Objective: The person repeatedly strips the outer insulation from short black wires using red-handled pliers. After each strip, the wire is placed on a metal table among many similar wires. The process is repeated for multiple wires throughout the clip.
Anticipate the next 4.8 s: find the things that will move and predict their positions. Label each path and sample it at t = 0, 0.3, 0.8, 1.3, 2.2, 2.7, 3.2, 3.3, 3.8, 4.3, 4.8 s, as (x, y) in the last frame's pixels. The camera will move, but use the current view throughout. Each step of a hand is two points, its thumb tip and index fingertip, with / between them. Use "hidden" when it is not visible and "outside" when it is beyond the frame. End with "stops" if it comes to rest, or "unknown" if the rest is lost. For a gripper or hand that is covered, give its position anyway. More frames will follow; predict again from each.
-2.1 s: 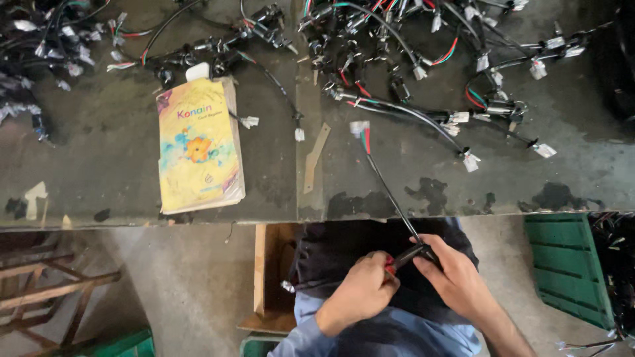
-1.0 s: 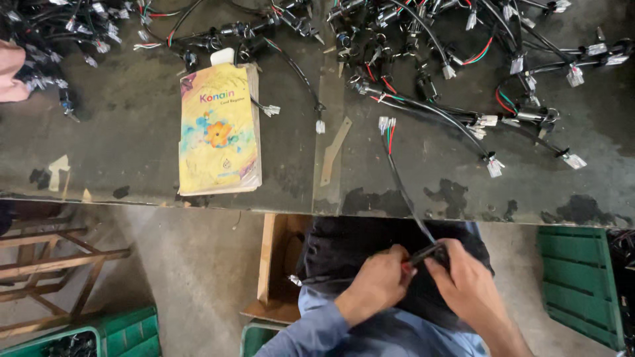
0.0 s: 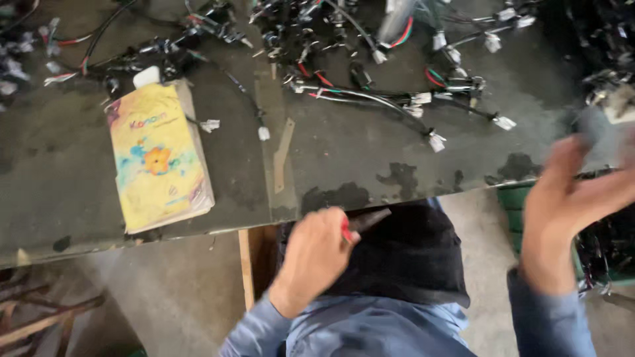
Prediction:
red-handled pliers: (355, 227) (349, 163) (332, 167) (332, 167) (332, 167) (332, 167) (332, 167) (332, 167) (332, 167) (351, 239) (387, 243)
black wire with ignition switch: (372, 100) (379, 95) (430, 219) (420, 231) (357, 199) (346, 217) (345, 215) (345, 218) (386, 202) (396, 186) (385, 204)
left hand: (357, 236)/(343, 229) (357, 136)/(349, 100) (392, 237)/(396, 236) (394, 248)/(392, 253) (377, 243)/(372, 222) (388, 258)/(386, 243) (384, 252)/(386, 247) (384, 258)/(388, 247) (381, 245)/(364, 212) (360, 258)/(354, 245) (389, 263)/(382, 251)
right hand: (540, 158)/(555, 153) (419, 135)/(431, 118) (505, 204)/(473, 201) (440, 211)/(431, 205) (380, 257)/(377, 243) (385, 257)/(388, 247) (386, 262)/(393, 252) (388, 261)/(394, 255) (408, 263)/(396, 251) (415, 250)/(411, 234) (406, 245)/(399, 223)

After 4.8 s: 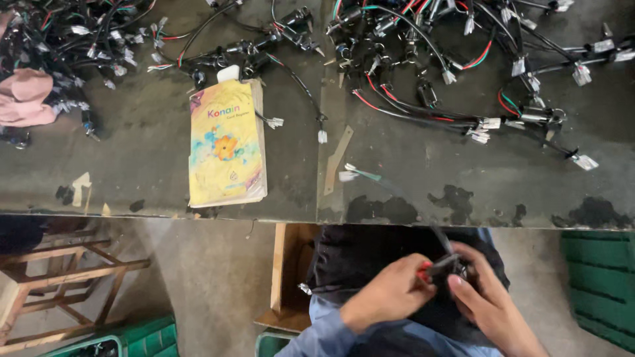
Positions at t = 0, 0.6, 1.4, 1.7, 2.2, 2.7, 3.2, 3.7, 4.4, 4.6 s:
red-handled pliers: (431, 270) (417, 282) (426, 275) (434, 280) (414, 281) (426, 201) (453, 175) stops
black wire with ignition switch: (435, 230) (421, 222) (431, 239) (405, 246) (412, 223) hidden hidden hidden hidden hidden
black wire with ignition switch: (412, 120) (412, 120) (412, 120) (412, 120) (412, 120) (412, 120) (455, 248) (464, 281) (386, 223) (383, 221)
left hand: (431, 291)/(424, 277) (419, 294)/(408, 282) (433, 286)/(433, 265) (440, 282)/(451, 260) (425, 292)/(415, 278) (420, 189)/(416, 172) (431, 234)/(430, 244) (444, 288)/(439, 290) (409, 260)/(400, 237) (416, 269)/(408, 246)
right hand: (452, 276)/(447, 252) (442, 280)/(452, 257) (449, 295)/(450, 287) (452, 316)/(448, 289) (436, 282)/(451, 276) (549, 249)/(576, 235) (475, 257)/(470, 246) (518, 267)/(501, 265) (422, 285)/(418, 275) (422, 285)/(421, 272)

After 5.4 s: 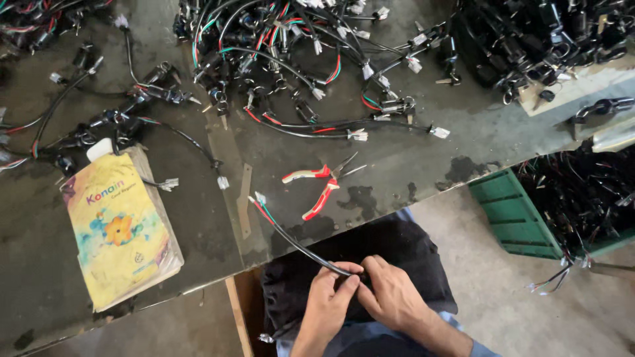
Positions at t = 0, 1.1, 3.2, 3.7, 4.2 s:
red-handled pliers: (326, 180) (354, 296) (320, 263) (300, 204) (299, 205)
black wire with ignition switch: (306, 252) (347, 226) (474, 159) hidden hidden
bunch of black switch wires: (301, 130) (301, 130) (301, 130) (299, 133) (284, 86)
left hand: (354, 277)/(357, 266) (364, 301)/(357, 290) (327, 270)/(312, 266) (317, 204)/(294, 195) (318, 203)/(294, 191)
right hand: (358, 283)/(366, 272) (382, 278)/(374, 257) (458, 186)/(471, 162) (322, 146)/(323, 121) (314, 95)/(311, 90)

